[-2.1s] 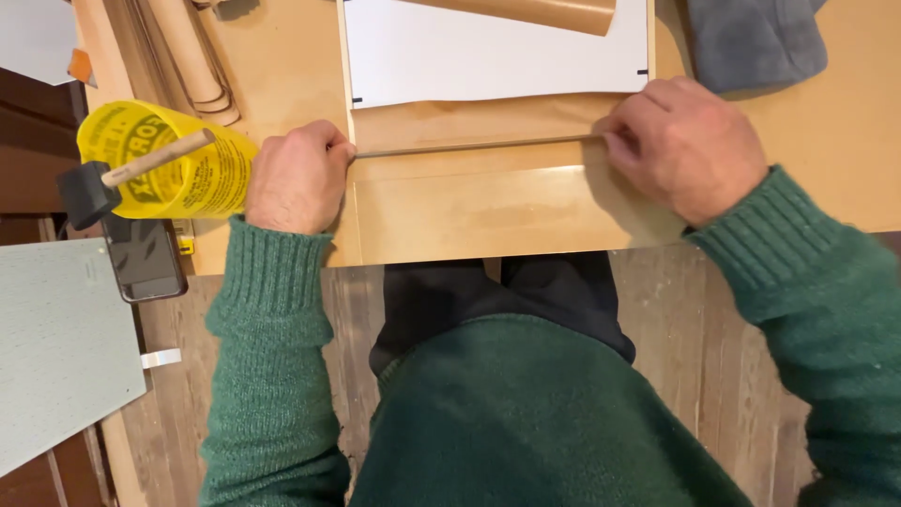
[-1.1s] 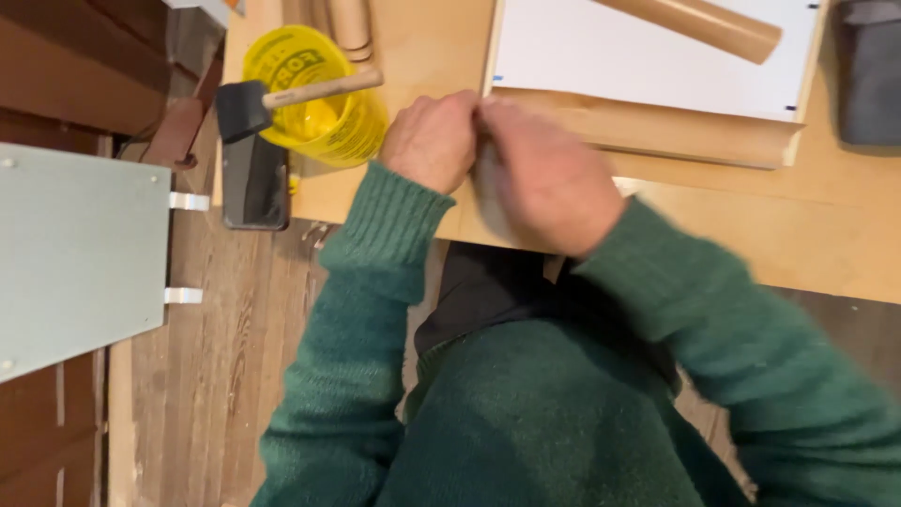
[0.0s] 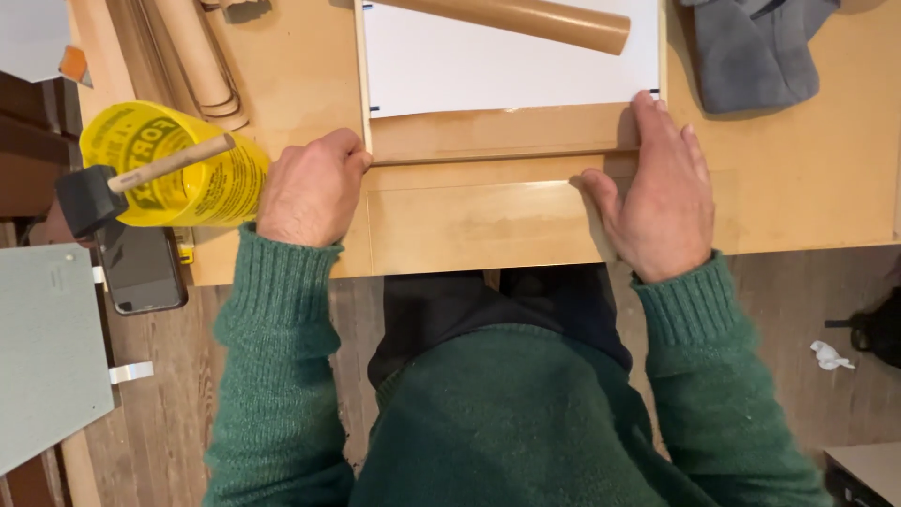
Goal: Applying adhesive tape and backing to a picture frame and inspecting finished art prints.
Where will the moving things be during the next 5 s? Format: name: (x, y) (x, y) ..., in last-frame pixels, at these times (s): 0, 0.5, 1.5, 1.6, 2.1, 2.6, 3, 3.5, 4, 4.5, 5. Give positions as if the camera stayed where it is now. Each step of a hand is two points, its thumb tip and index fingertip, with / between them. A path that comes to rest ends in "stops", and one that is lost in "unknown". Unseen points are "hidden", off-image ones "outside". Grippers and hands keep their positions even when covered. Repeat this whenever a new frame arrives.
gray cloth: (756, 51) (756, 51) (770, 76) (772, 78) (628, 271) (586, 270) (522, 303) (509, 300) (540, 278) (536, 283) (555, 277)
left hand: (366, 152)/(357, 157) (369, 155)/(362, 159) (354, 163)/(351, 165) (381, 165)/(380, 159) (598, 305)/(514, 217) (563, 365)/(591, 269) (452, 245)/(494, 227) (436, 236)/(475, 223) (502, 344)/(493, 235) (494, 322)/(501, 252) (498, 306)/(501, 274)
right hand: (575, 178)/(648, 95) (395, 199)/(385, 129) unknown

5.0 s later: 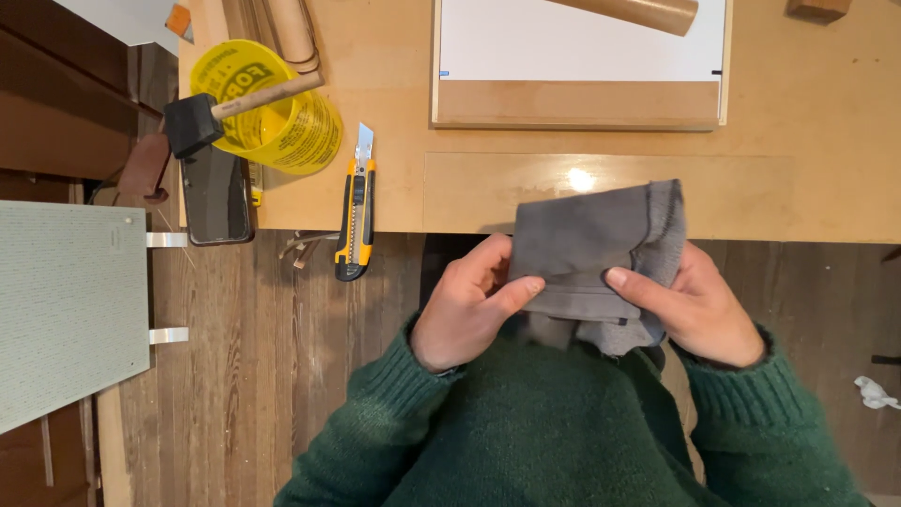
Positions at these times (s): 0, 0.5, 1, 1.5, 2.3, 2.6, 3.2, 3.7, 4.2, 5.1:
gray cloth: (597, 263) (574, 298) (578, 260) (587, 291) (691, 128) (528, 131) (666, 127) (699, 129) (494, 150) (544, 134)
left hand: (536, 284)/(543, 253) (496, 286)/(528, 288) (604, 338)/(619, 302) (570, 281)/(555, 244) (439, 85)/(432, 107) (456, 95)/(451, 117) (418, 91)/(413, 114) (406, 92)/(403, 125) (409, 102)/(406, 135) (422, 101)/(412, 134)
right hand: (622, 283)/(605, 252) (642, 334)/(611, 312) (625, 290)/(597, 244) (607, 345)/(599, 269) (690, 100)/(711, 81) (533, 104)/(551, 86) (656, 105)/(674, 87) (715, 161)/(701, 124) (528, 158)/(529, 135) (552, 158)/(567, 130)

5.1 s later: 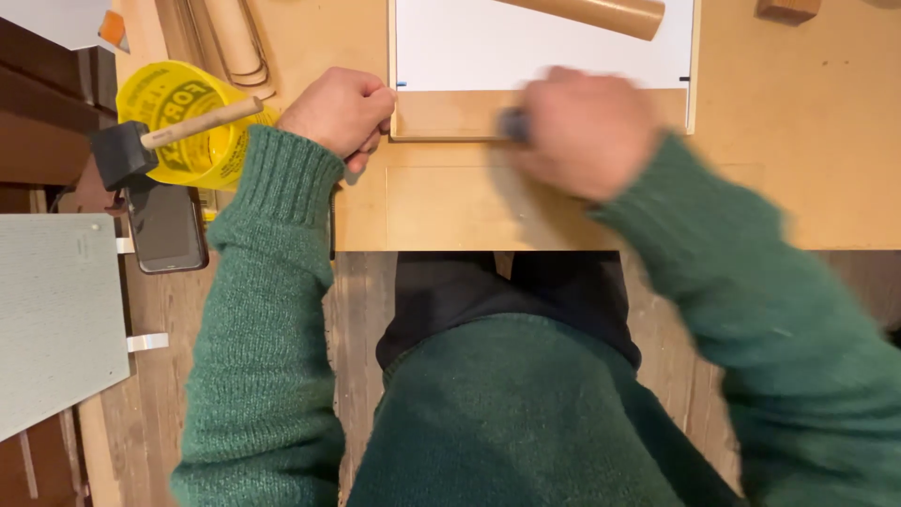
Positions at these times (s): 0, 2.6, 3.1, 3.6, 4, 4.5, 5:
wooden picture frame with white backing: (542, 54) outside outside outside (570, 30) (567, 24) (568, 17)
flat brown paper tape strip: (486, 114) (593, 105) (703, 0) outside outside outside outside
gray cloth: (515, 125) outside stops
right hand: (527, 149)/(540, 120) (532, 149)/(505, 156) (664, 65)/(646, 70) outside outside outside outside

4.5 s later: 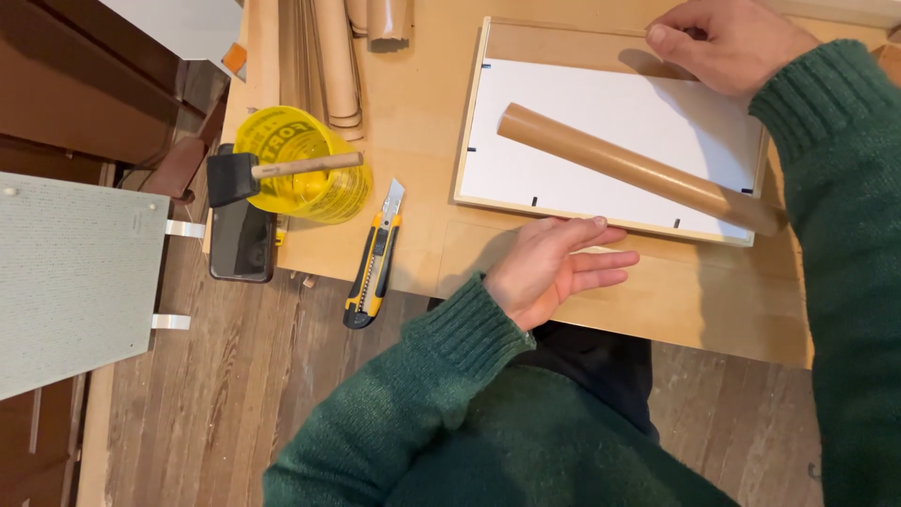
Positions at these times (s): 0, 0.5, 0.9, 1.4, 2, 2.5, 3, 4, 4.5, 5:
flat brown paper tape strip: (617, 52) (629, 57) (629, 57) (629, 52) hidden hidden hidden hidden (441, 110) (441, 110)
curled brown paper tape strip: (636, 169) (636, 169) (642, 155) (659, 143) (668, 139) (653, 281) (601, 269) (525, 259) stops
yellow and black utility knife: (376, 256) (376, 256) (376, 256) (376, 256) (376, 256) (376, 256) (376, 256) (376, 256) (375, 236) (381, 241)
black foam brush with wooden handle: (280, 169) (280, 169) (280, 169) (280, 169) (280, 169) (280, 169) (280, 169) (280, 169) (278, 165) (309, 152)
left hand: (592, 221)/(609, 225) (585, 223)/(603, 224) (564, 205)/(578, 213) (472, 162)/(434, 122) (483, 175)/(445, 130) (573, 280)/(574, 250) (496, 251)/(494, 225) (417, 275)/(412, 273) (412, 285)/(382, 248) (410, 284)/(392, 248)
right hand: (653, 36)/(662, 46) (754, 83)/(769, 80) (765, 201)/(767, 196) (795, 186)/(796, 167) (804, 194)/(817, 177) (762, 296)/(757, 291) (707, 279)/(729, 281) (532, 229)/(541, 210) (364, 161)/(357, 142) (317, 158)/(325, 136)

